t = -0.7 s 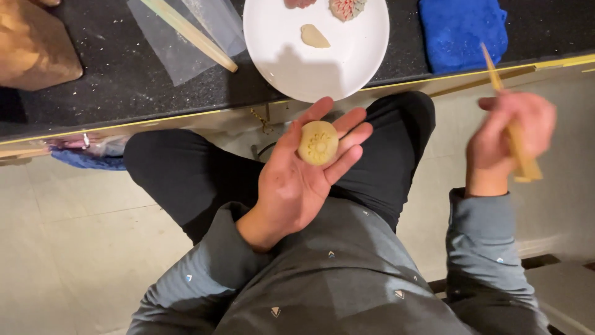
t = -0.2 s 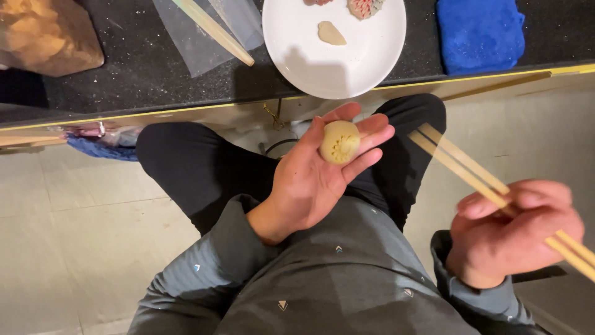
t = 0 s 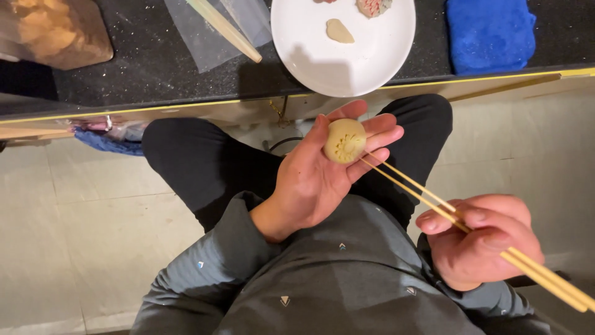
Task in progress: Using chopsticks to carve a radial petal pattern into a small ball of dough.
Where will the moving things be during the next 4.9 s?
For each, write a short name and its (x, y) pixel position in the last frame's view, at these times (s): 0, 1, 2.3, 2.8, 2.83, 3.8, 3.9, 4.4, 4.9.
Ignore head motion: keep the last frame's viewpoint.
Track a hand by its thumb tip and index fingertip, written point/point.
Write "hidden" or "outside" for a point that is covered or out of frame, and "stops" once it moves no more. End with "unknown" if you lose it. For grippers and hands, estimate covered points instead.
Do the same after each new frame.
pair of pointed wooden chopsticks: (476, 230) (468, 228) (462, 215) (461, 213) (461, 213) (460, 217) (460, 218) (459, 221) (477, 226)
left hand: (321, 115)/(365, 109) (321, 116)/(366, 111) (316, 116)/(360, 108) (316, 116)/(358, 108) (315, 116)/(358, 108) (315, 115)/(358, 107) (315, 114)/(358, 107) (313, 114)/(357, 106) (316, 115)/(359, 98)
right hand: (498, 231)/(473, 215) (475, 225)/(452, 211) (478, 202)/(447, 203) (478, 200)/(446, 204) (477, 200)/(446, 204) (475, 207)/(441, 208) (475, 209)/(437, 209) (473, 213)/(439, 211) (521, 235)/(485, 211)

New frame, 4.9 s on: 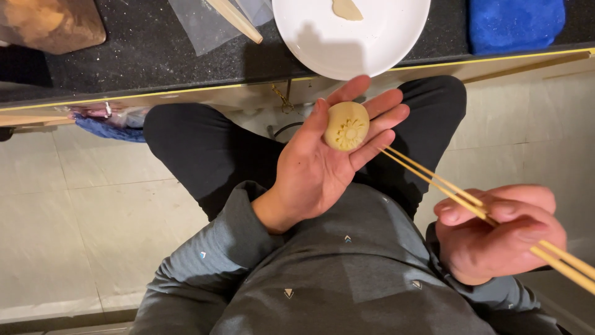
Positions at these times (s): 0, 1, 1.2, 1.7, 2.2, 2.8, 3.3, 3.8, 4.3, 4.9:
pair of pointed wooden chopsticks: (493, 220) (478, 212) (477, 216) (476, 216) (475, 216) (474, 205) stops
left hand: (321, 100)/(367, 81) (331, 101)/(376, 105) (331, 102)/(376, 103) (331, 100)/(377, 103) (326, 99)/(373, 100) (324, 100)/(368, 99) stops
right hand: (542, 231)/(503, 204) (505, 207)/(479, 197) (487, 209)/(478, 205) (493, 209)/(464, 195) (486, 209)/(461, 196) (501, 191)/(458, 197) (493, 192)/(457, 193) (490, 189)/(453, 197) stops

